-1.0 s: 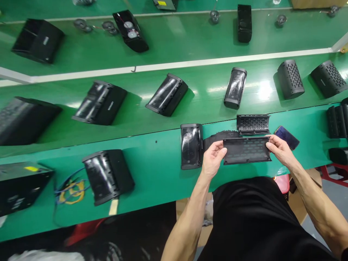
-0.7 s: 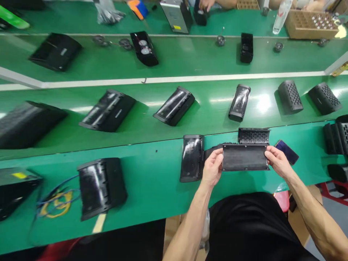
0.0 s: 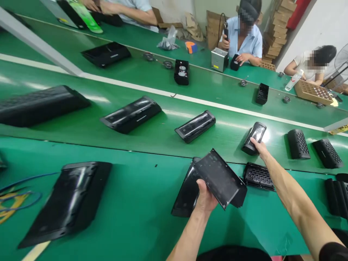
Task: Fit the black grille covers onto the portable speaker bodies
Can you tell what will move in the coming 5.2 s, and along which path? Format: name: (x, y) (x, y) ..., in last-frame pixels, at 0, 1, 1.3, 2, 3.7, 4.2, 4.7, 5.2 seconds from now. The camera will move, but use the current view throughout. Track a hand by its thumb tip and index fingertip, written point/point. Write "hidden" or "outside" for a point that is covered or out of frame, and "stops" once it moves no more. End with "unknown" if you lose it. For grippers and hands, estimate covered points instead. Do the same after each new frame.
black speaker body: (254, 138) (249, 176) (245, 202) (241, 188) (257, 228) (253, 231) (250, 231) (265, 165)
black perforated grille cover: (219, 178) (230, 213) (230, 206) hidden (258, 253) (253, 255) (250, 235) (267, 167)
left hand: (198, 181)/(220, 172) (221, 214)/(250, 185) (220, 210)/(247, 184) (230, 196)/(236, 170) (231, 239)/(229, 197) (234, 235)/(227, 203) (234, 215)/(232, 213) (230, 181)/(229, 176)

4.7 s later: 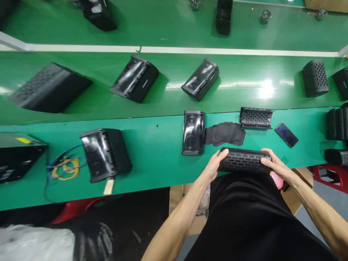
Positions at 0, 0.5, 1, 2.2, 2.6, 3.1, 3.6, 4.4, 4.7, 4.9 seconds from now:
black speaker body: (245, 159) (256, 108) (278, 80) stops
black perforated grille cover: (245, 162) (257, 109) (281, 78) stops
black perforated grille cover: (256, 118) (256, 118) (256, 118) (256, 118) (256, 118) (256, 118) (254, 121) (253, 119) (249, 126) (249, 132)
black mesh cloth piece: hidden hidden (229, 135) (248, 140) (257, 122) (260, 121) (257, 123) (252, 121) (249, 127) (249, 133)
left hand: (228, 150)/(229, 151) (218, 125)/(220, 123) (226, 144)/(228, 144) (242, 137)/(239, 133) (252, 123)/(255, 122) (254, 125)/(259, 126) (248, 122)/(252, 122) (239, 118)/(236, 118) (237, 121)/(233, 122) (235, 127)/(231, 129)
right hand: (260, 160)/(260, 152) (277, 109)/(273, 109) (272, 98)/(270, 101) (261, 132)/(259, 137) (265, 123)/(268, 124) (268, 130)/(266, 129) (265, 125)/(266, 126) (266, 118)/(268, 122) (265, 124)/(268, 128) (264, 129)/(266, 131)

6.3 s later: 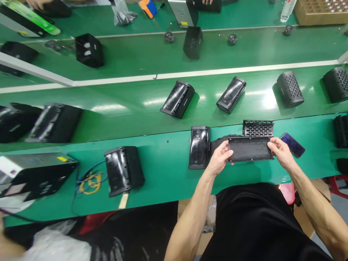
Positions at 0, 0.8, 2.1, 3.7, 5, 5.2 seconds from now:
black speaker body: (231, 94) (231, 94) (231, 94) hidden (222, 151) (223, 144)
black perforated grille cover: (250, 149) (249, 149) (245, 147) (195, 156) hidden hidden
black mesh cloth piece: (250, 149) (249, 150) (246, 147) (202, 152) hidden hidden
left hand: (235, 150)/(235, 142) (234, 150)/(234, 142) (230, 147)/(232, 138) (180, 156)/(211, 137) (226, 146)/(237, 131) (229, 142)/(234, 129)

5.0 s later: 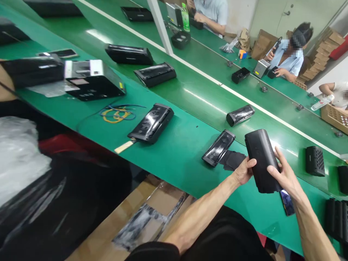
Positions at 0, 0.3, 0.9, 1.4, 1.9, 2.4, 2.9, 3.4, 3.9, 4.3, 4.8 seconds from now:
black speaker body: (263, 160) (264, 156) (272, 168) (270, 176) (268, 186) (259, 193) (257, 195) (288, 141) (295, 148) stops
black perforated grille cover: hidden hidden (269, 180) (268, 188) (268, 195) (258, 202) (258, 196) (291, 141) (298, 148) stops
black mesh cloth piece: hidden hidden hidden hidden hidden hidden hidden (243, 166) (243, 166) (244, 170) (261, 179)
left hand: (255, 161)/(262, 156) (258, 159)/(258, 154) (253, 165)/(255, 142) (250, 176)/(251, 149) (245, 182)/(245, 161) (244, 183)/(240, 171) (244, 183)/(240, 177) (241, 165)/(237, 167) (234, 170)/(234, 172) (233, 182)/(242, 172) (254, 172)/(251, 173)
right hand: (266, 170)/(276, 150) (262, 181)/(284, 169) (284, 191)/(290, 170) (271, 198)/(276, 168) (273, 208)/(278, 186) (267, 207)/(268, 195) (263, 215)/(263, 202) (294, 151)/(289, 154) (261, 177)/(261, 181) (247, 182)/(246, 187) (268, 181)/(265, 186)

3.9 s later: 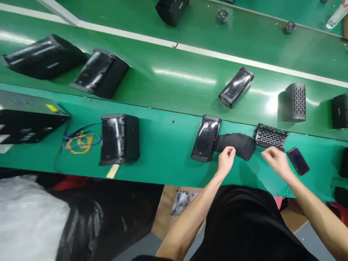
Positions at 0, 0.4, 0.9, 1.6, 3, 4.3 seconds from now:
black perforated grille cover: (271, 137) (271, 137) (271, 137) (269, 138) (269, 162) (266, 164)
black mesh cloth piece: (241, 146) (243, 151) (263, 158) (267, 140) (265, 161) (262, 163)
left hand: (234, 150)/(236, 151) (235, 164)/(242, 151) (254, 151)/(251, 150) (253, 134)/(251, 134) (248, 153)/(242, 148) (244, 157)/(241, 148)
right hand: (264, 150)/(266, 152) (250, 159)/(250, 163) (271, 157)/(270, 158) (281, 140)/(281, 139) (282, 156)/(282, 158) (278, 160)/(279, 157)

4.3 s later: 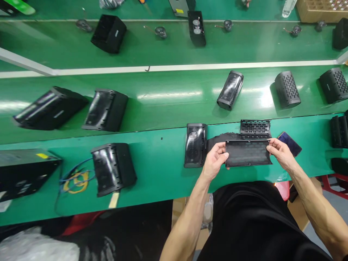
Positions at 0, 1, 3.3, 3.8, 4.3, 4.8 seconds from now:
black speaker body: (230, 90) (230, 90) (235, 140) (228, 150) (227, 143) (237, 156)
black perforated grille cover: (248, 152) (247, 152) (213, 159) (218, 159) (227, 163) (236, 167)
black mesh cloth piece: (248, 153) (247, 153) (215, 157) hidden hidden hidden
left hand: (230, 153)/(228, 145) (229, 152)/(228, 144) (206, 165)/(222, 144) (214, 165)/(226, 139) (223, 153)/(222, 132) (208, 158)/(211, 131)
right hand: (265, 147)/(267, 144) (265, 146)/(267, 144) (236, 150)/(235, 117) (228, 161)/(232, 121) (239, 166)/(250, 128) (261, 158)/(256, 141)

